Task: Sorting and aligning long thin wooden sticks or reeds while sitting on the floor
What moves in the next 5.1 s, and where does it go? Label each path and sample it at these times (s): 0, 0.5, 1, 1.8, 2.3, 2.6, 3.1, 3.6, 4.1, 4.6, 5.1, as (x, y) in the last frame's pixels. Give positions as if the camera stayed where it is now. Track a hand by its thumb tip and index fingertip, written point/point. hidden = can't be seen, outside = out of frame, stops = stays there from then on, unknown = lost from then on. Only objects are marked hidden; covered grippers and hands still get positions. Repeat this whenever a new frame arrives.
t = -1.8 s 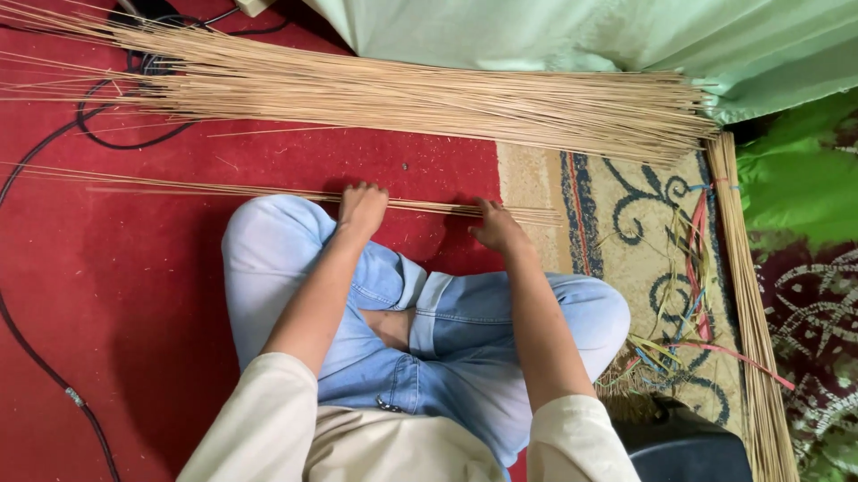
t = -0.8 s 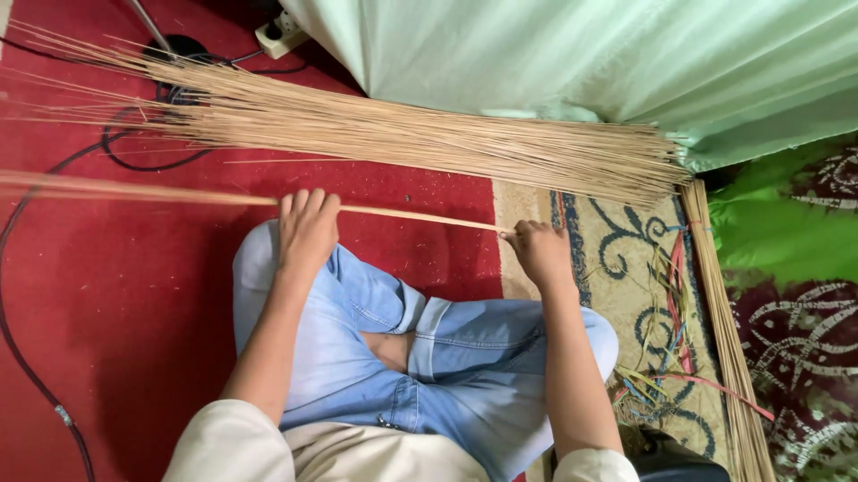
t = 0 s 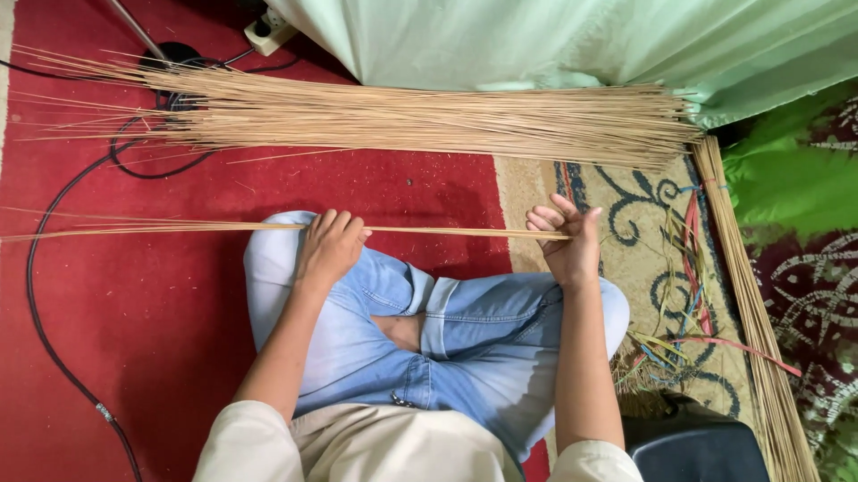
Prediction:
small bunch of thin wooden sticks: (284, 226) (273, 221) (272, 227) (264, 225) (284, 224) (286, 220) (278, 221) (274, 230) (282, 222) (287, 223) (289, 219)
left hand: (370, 228)/(352, 235) (367, 228)/(353, 230) (365, 233)/(353, 238) (370, 231)/(361, 234) (381, 234)/(374, 238) (378, 232)/(378, 231) (383, 234)/(374, 236) (371, 230)/(367, 229) (390, 227)/(387, 229) (388, 232)/(388, 229) (394, 228)/(399, 231)
right hand: (602, 208)/(556, 197) (568, 204)/(527, 205) (561, 207)/(538, 204) (533, 212)/(512, 218) (592, 208)/(567, 196) (565, 209)/(526, 211) (530, 215)/(519, 218) (498, 230)/(513, 246) (502, 243)/(517, 242) (509, 251)/(509, 252) (502, 240)/(502, 237)

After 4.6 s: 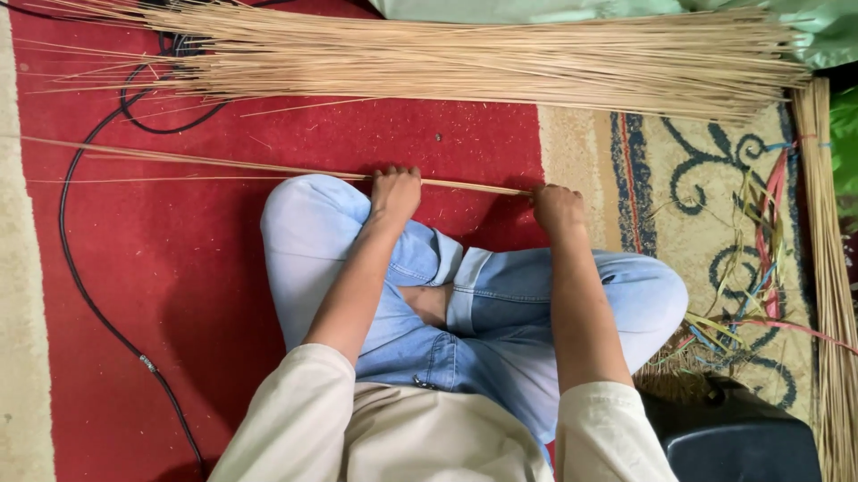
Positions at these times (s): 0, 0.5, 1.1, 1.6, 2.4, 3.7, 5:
right hand: (540, 202)/(541, 203) (533, 190)/(533, 186) (519, 186)/(520, 186) (520, 191)/(519, 186) stops

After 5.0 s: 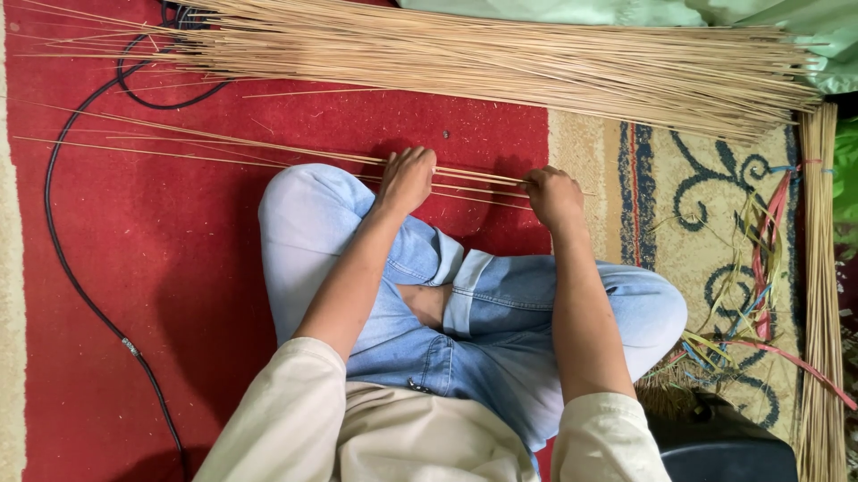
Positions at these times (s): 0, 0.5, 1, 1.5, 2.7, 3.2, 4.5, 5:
small bunch of thin wooden sticks: (308, 154) (311, 155) (311, 155) (311, 156) (304, 162) (315, 134) (312, 158) (299, 156)
left hand: (426, 169)/(428, 171) (429, 169)/(428, 170) (431, 171)/(430, 175) (431, 172)/(429, 175) (418, 184)/(418, 172) (422, 171)/(418, 147) (438, 179)/(430, 171) (400, 168)/(380, 170)
right hand: (528, 189)/(526, 186) (526, 190)/(521, 183) (523, 188)/(520, 181) (525, 190)/(523, 185) (519, 196)/(525, 190) (532, 186)/(532, 179) (523, 190)/(522, 184) (614, 141)/(565, 139)

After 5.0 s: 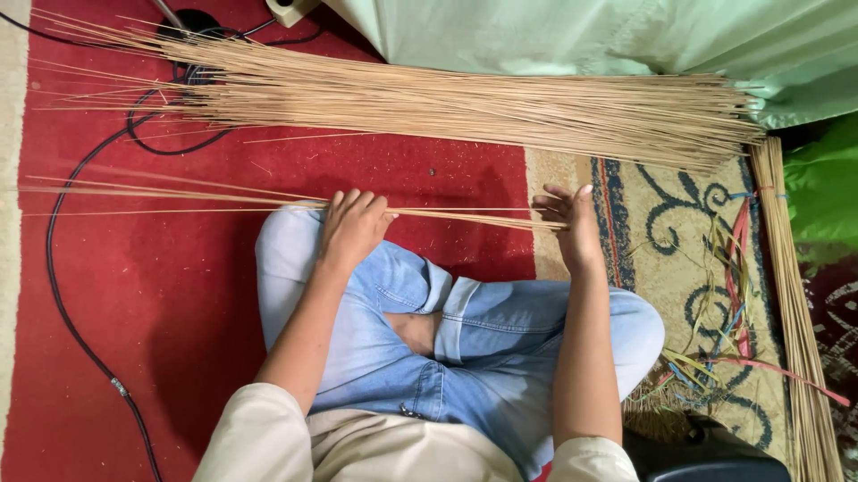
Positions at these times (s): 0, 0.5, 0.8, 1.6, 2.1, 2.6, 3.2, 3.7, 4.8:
small bunch of thin wooden sticks: (298, 204) (288, 198) (287, 200) (282, 191) (282, 198) (282, 198) (278, 190) (282, 194) (287, 198)
left hand: (395, 213)/(376, 215) (401, 207)/(381, 209) (402, 207)/(383, 210) (400, 205)/(384, 207) (399, 207)/(386, 211) (402, 210)/(388, 213) (402, 204)/(389, 201) (398, 207)/(387, 208) (401, 208)/(391, 213)
right hand: (594, 186)/(549, 184) (575, 183)/(543, 185) (551, 189)/(531, 191) (530, 197)/(533, 217) (552, 185)/(534, 193) (560, 181)/(529, 187) (528, 192)/(521, 194) (561, 182)/(532, 181) (611, 185)/(571, 172)

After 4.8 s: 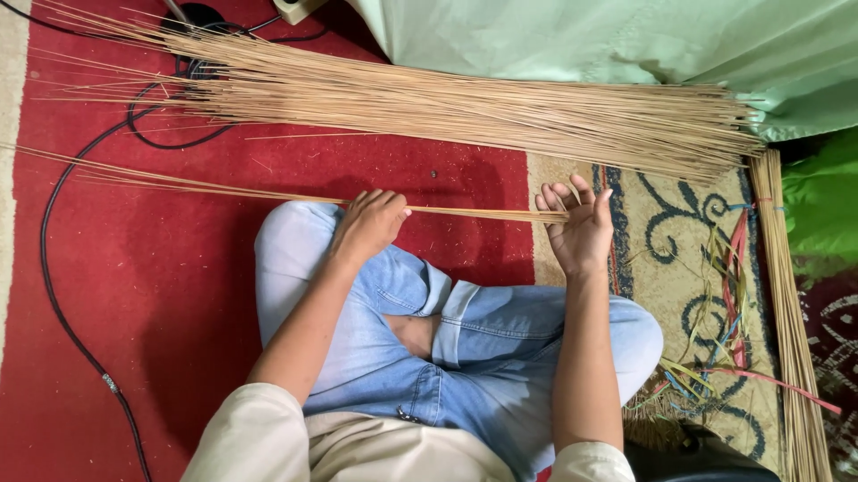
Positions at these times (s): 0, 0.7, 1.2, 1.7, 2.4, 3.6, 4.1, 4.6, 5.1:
small bunch of thin wooden sticks: (292, 197) (284, 196) (287, 192) (282, 190) (282, 188) (283, 196) (287, 186) (309, 188) (323, 178)
left hand: (406, 209)/(396, 214) (401, 200)/(392, 207) (401, 200)/(391, 206) (402, 202)/(391, 206) (406, 206)/(396, 209) (405, 211)/(396, 213) (405, 207)/(389, 206) (396, 197)/(382, 200) (401, 190)/(385, 194)
right hand: (616, 191)/(577, 177) (559, 200)/(558, 186) (566, 197)/(564, 180) (537, 200)/(544, 187) (537, 197)/(530, 199) (538, 195)/(527, 207) (508, 218)/(516, 226) (522, 217)/(528, 217) (572, 210)/(578, 239)

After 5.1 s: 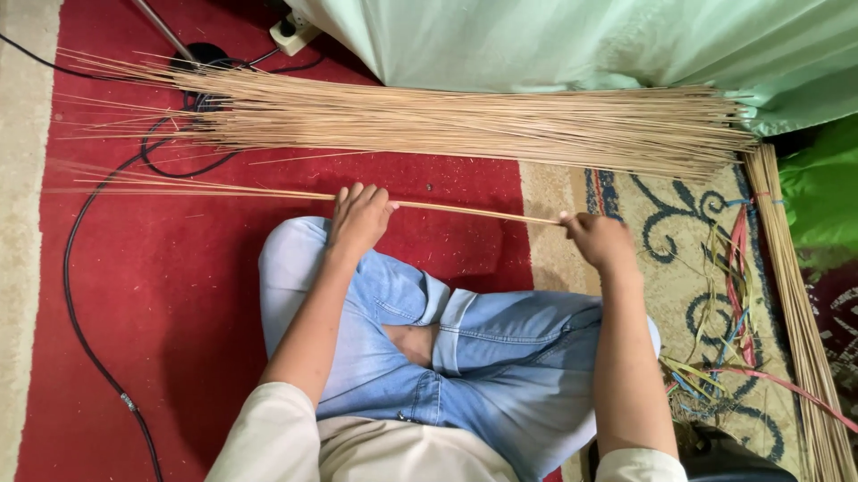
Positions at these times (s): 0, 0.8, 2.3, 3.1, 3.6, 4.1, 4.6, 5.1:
small bunch of thin wooden sticks: (319, 195) (333, 204) (315, 200) (318, 202) (319, 202) (318, 219) (312, 211) (318, 206)
left hand: (394, 203)/(380, 208) (408, 211)/(392, 216) (409, 210)/(397, 211) (406, 208)/(398, 212) (396, 207)/(388, 209) (401, 221)/(396, 222) (410, 222)/(407, 221) (408, 223)/(406, 223)
right hand: (562, 212)/(571, 240) (624, 186)/(589, 187) (575, 212)/(570, 218) (591, 194)/(572, 208) (554, 206)/(558, 233) (527, 235)/(537, 237) (528, 243)/(524, 236) (532, 248)/(533, 250)

